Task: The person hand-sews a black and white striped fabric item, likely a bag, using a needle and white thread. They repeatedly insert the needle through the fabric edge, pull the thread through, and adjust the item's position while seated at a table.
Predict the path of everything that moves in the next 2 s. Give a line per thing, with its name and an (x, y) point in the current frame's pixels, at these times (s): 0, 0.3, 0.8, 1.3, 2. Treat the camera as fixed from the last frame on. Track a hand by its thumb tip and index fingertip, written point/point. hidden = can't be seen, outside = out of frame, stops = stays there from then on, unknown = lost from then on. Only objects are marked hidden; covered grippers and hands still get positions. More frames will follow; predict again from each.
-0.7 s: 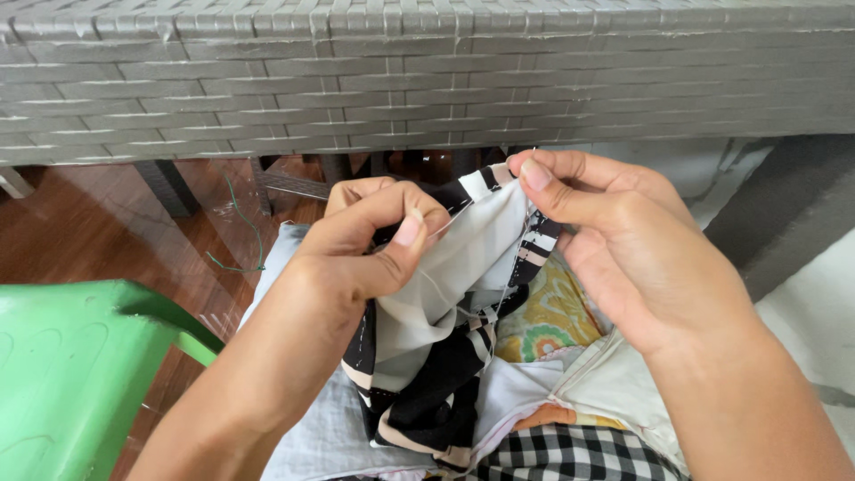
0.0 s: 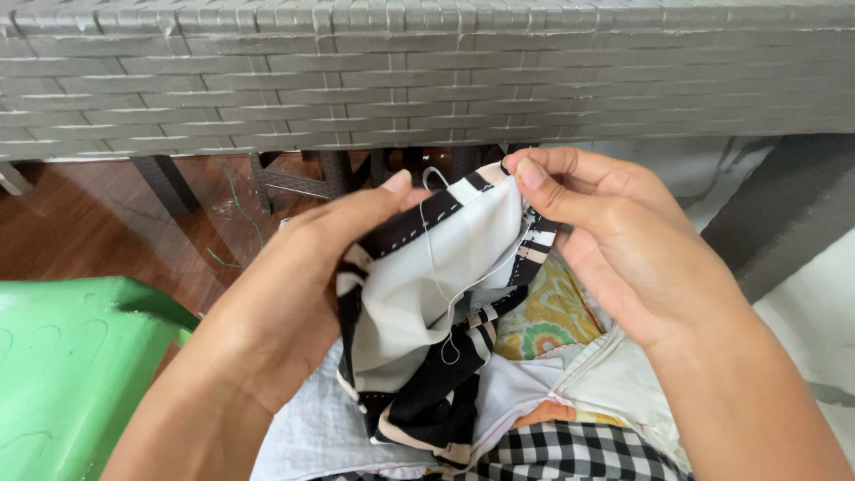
sewing needle with white thread: (430, 194) (439, 199) (452, 207) (475, 176) (468, 176)
left hand: (392, 178)/(440, 203) (461, 228)/(467, 223) (431, 201)/(439, 196) (432, 177)/(450, 181) (434, 179)/(448, 178)
right hand: (529, 167)/(506, 168) (526, 164)/(504, 163) (517, 160)/(495, 157) (509, 187)/(492, 184) (481, 196)/(476, 211)

